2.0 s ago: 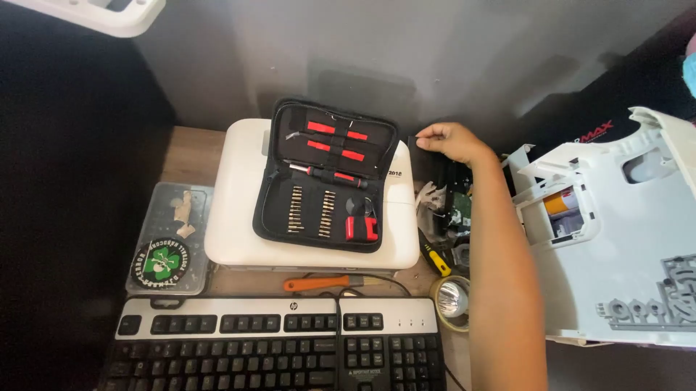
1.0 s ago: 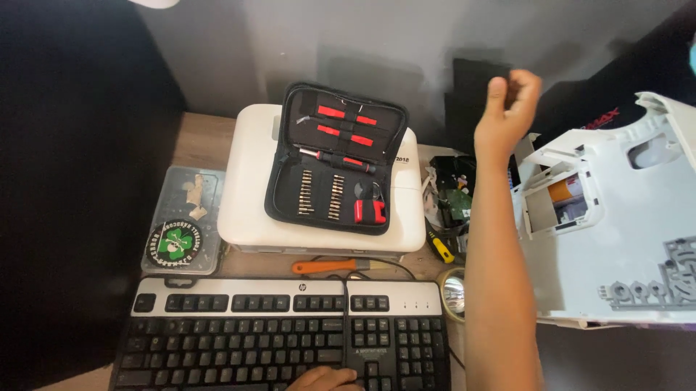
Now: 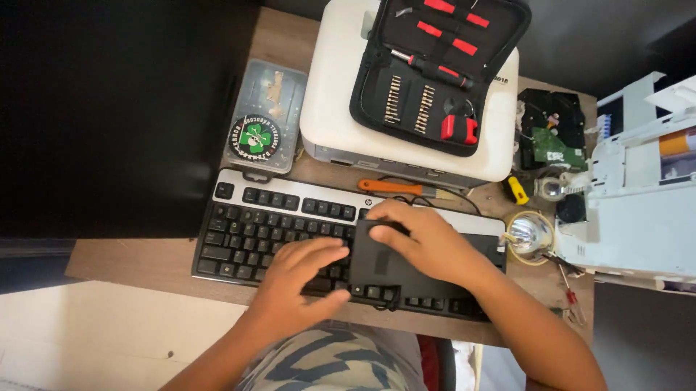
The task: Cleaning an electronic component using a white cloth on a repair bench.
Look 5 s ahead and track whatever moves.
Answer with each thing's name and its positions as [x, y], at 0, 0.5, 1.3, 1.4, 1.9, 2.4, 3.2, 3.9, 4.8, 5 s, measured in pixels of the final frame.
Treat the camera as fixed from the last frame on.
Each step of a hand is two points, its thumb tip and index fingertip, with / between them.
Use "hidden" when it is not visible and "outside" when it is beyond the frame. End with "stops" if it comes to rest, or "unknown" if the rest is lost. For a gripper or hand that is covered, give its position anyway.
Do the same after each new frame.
flat black laptop battery: [424, 261] [411, 260] stops
left hand: [345, 292]/[347, 251] [355, 298]/[350, 231] [354, 289]/[349, 226] [354, 289]/[349, 225] [354, 290]/[349, 229] [353, 288]/[352, 229] stops
right hand: [374, 229]/[366, 222] [355, 234]/[351, 226] [481, 254]/[488, 238] [485, 252]/[492, 235] [498, 252]/[504, 234] [495, 251]/[501, 229] [495, 251]/[494, 228] [490, 250]/[485, 228] [484, 251]/[485, 228] [484, 251]/[485, 228]

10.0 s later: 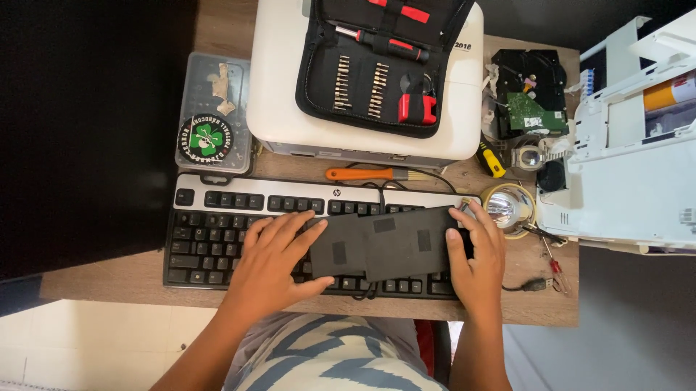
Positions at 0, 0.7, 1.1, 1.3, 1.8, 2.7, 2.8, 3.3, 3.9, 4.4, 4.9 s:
small white tissue scrap: [556, 146] [556, 146] [556, 146] [556, 146] [556, 146] [572, 133] [574, 131] [581, 125] [533, 113] [487, 145] [487, 145]
right hand: [453, 228]/[451, 211] [452, 228]/[452, 210] [452, 228]/[452, 210] [451, 228]/[450, 211] [462, 226]/[470, 206] [562, 142]/[576, 123] [562, 143]/[577, 117] [595, 131]/[603, 109] [549, 120]/[549, 99] [552, 113]/[573, 93] [497, 120]/[574, 74]

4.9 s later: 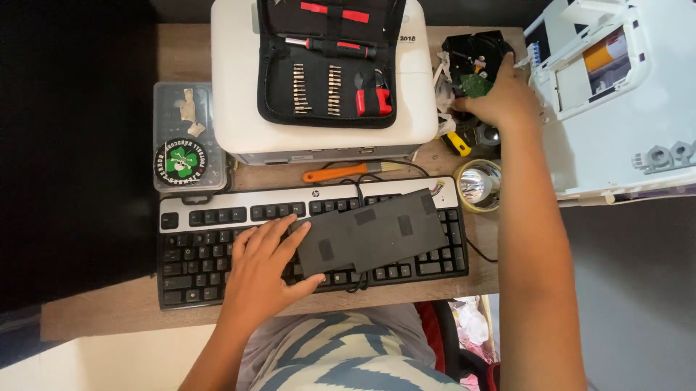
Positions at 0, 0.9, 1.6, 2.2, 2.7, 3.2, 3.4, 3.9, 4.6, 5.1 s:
flat black laptop battery: [371, 232] [368, 235] [370, 234] [370, 233] [369, 231] [369, 235] [367, 236] [356, 230] stops
hard drive with green circuit board: [476, 67] [496, 32] [450, 67] [448, 77] stops
crumpled white cloth: [444, 80] [444, 80] [444, 80] [493, 62] [525, 36] [515, 131] [468, 177] [389, 214] [388, 225] [384, 223]
left hand: [321, 276]/[307, 226] [320, 278]/[306, 226] [320, 279]/[306, 226] [321, 276]/[308, 224] [320, 274]/[307, 223] [321, 278]/[307, 226] [324, 285]/[307, 224] [378, 285]/[381, 246] [384, 251]/[381, 237] [380, 228]/[372, 229]
right hand: [451, 103]/[512, 50] [490, 47]/[517, 24] [428, 96]/[464, 58] [506, 83]/[503, 57] [547, 46]/[550, 17] [610, 162]/[584, 130] [481, 199]/[474, 193] [387, 238]/[383, 229] [395, 246]/[390, 240] [392, 248]/[389, 229]

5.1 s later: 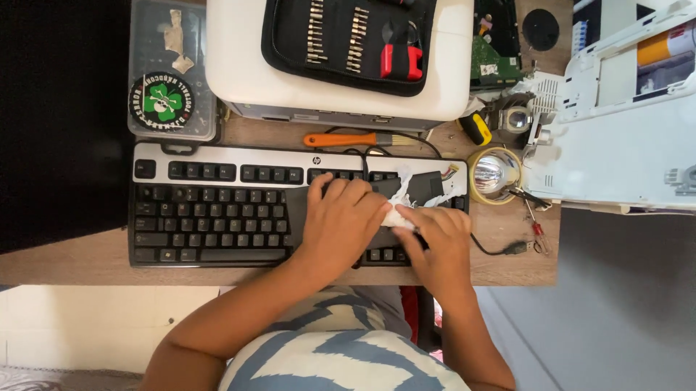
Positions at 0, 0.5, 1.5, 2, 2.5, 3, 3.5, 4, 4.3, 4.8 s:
crumpled white cloth: [402, 206] [389, 214] [432, 199] [376, 205] [431, 190] [390, 197] [384, 195] [446, 183] [441, 189] [417, 198]
left hand: [388, 205]/[378, 205] [378, 225]/[383, 198] [366, 252]/[347, 193] stops
right hand: [396, 227]/[397, 208] [403, 216]/[406, 191] [427, 203]/[432, 184] [359, 213]/[364, 189] [420, 176]/[418, 169] [380, 192]/[377, 183] [380, 198]/[375, 191] [433, 171]/[434, 163] [437, 182]/[434, 171] [412, 192]/[407, 181]

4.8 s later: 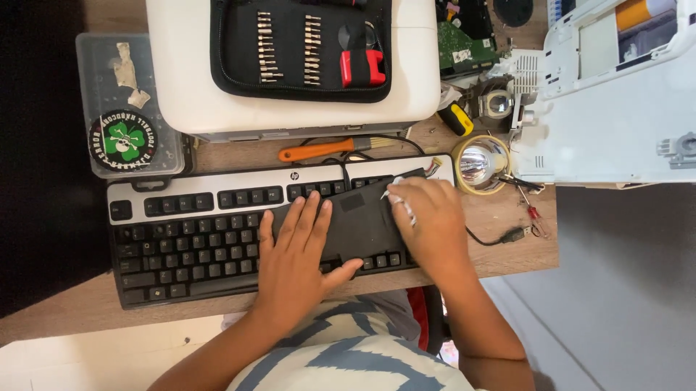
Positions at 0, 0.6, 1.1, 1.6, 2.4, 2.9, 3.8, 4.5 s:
crumpled white cloth: [401, 203] [357, 230] [358, 245] [421, 218] [443, 217] [441, 210] [411, 243] [410, 191]
right hand: [395, 198]/[388, 188] [356, 243]/[356, 242] [361, 260]/[354, 256] [413, 212]/[409, 208] [434, 214]/[431, 208] [431, 199]/[429, 192] [405, 244]/[401, 241] [399, 182]/[393, 177]

